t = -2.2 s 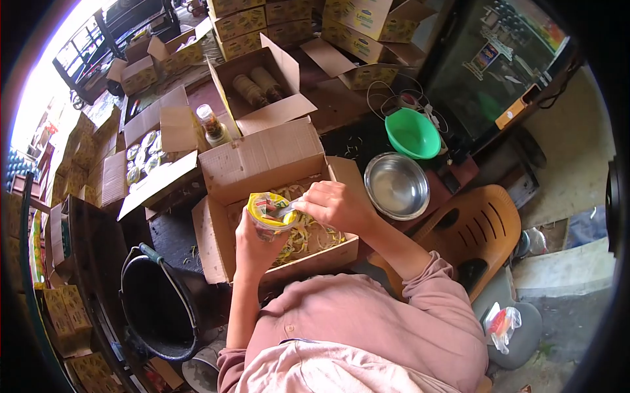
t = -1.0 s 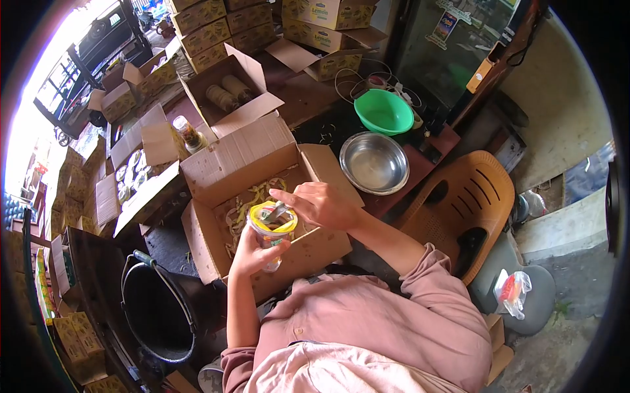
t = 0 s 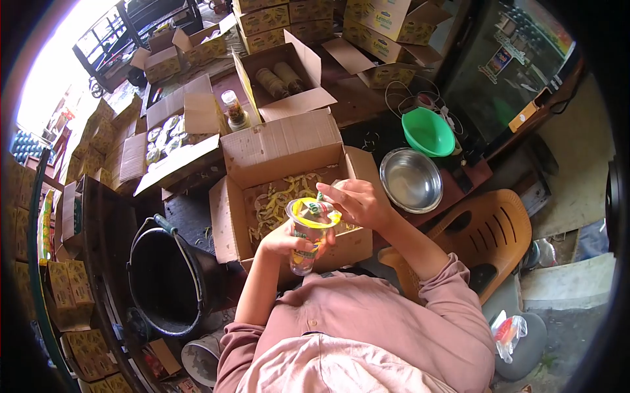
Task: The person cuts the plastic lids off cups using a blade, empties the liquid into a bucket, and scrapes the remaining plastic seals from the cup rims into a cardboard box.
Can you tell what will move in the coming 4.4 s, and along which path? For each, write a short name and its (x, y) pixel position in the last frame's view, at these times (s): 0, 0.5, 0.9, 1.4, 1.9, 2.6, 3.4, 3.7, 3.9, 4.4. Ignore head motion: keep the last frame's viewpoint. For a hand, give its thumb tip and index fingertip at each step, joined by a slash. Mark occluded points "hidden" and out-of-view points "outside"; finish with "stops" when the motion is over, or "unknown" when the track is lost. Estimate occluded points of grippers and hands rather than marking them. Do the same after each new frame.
clear plastic cup with yellow rim: (309, 231) (298, 228) (296, 206) (291, 193) (291, 197) (290, 208) (287, 214) (287, 200) (285, 196) (290, 212)
small metal blade: (309, 209) (298, 203) (293, 195) (298, 191) (294, 191) (293, 192) (292, 192) (289, 189) (287, 190) (292, 197)
left hand: (308, 249)/(330, 228) (274, 234)/(322, 224) (289, 227)/(297, 190) (302, 213)/(284, 185) (303, 211)/(286, 187) (303, 225)/(298, 197) (284, 230)/(304, 204) (296, 217)/(289, 183) (303, 208)/(287, 187) (303, 223)/(299, 196)
right hand: (329, 204)/(319, 185) (315, 198)/(303, 184) (326, 191)/(319, 185) (319, 189)/(311, 183) (317, 191)/(311, 185) (310, 189)/(294, 171) (307, 194)/(297, 186) (311, 190)/(305, 181) (309, 189)/(302, 180) (310, 196)/(304, 189)

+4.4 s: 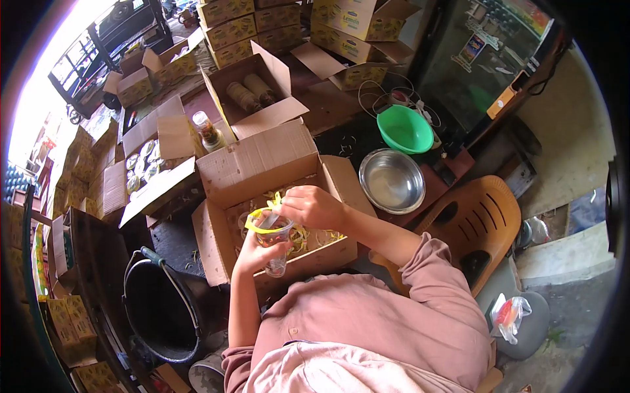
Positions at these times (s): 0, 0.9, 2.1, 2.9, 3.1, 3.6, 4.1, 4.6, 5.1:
clear plastic cup with yellow rim: (271, 234) (260, 261) (245, 269) (246, 236) (241, 233) (235, 219) (234, 219) (238, 222) (240, 227)
small metal blade: (270, 219) (269, 245) (297, 216) (290, 201) (278, 212) (260, 204) (258, 201) (255, 199) (252, 196)
left hand: (285, 244)/(278, 216) (246, 265)/(282, 254) (247, 306)/(258, 263) (267, 247)/(237, 221) (266, 240)/(233, 217) (255, 229)/(227, 207) (257, 228)/(216, 208) (258, 234)/(217, 214) (261, 239)/(224, 214)
right hand: (288, 216)/(281, 210) (287, 243)/(280, 238) (305, 218)/(297, 213) (293, 215)/(294, 207) (280, 227)/(282, 218) (262, 215)/(260, 205) (261, 212)/(259, 204) stops

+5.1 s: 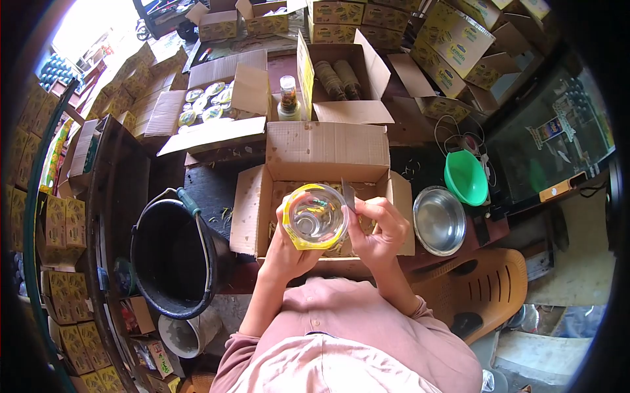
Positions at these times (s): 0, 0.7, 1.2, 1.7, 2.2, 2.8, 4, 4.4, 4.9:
small metal blade: (348, 195) (335, 202) (344, 200) (349, 210) (344, 208) (342, 210) (347, 208) (355, 201) (346, 211)
left hand: (328, 237)/(307, 199) (327, 239)/(310, 200) (331, 246)/(320, 204) (335, 243)/(311, 196) (328, 237)/(304, 188) (331, 231)/(308, 195) (334, 244)/(317, 202) (331, 246)/(314, 198) (332, 236)/(309, 192)
right hand: (348, 210)/(353, 202) (341, 212)/(345, 204) (345, 214)/(348, 207) (349, 221)/(354, 214) (346, 220)/(348, 211) (345, 223)/(347, 213) (347, 221)/(351, 216) (352, 216)/(357, 211) (345, 222)/(348, 215)

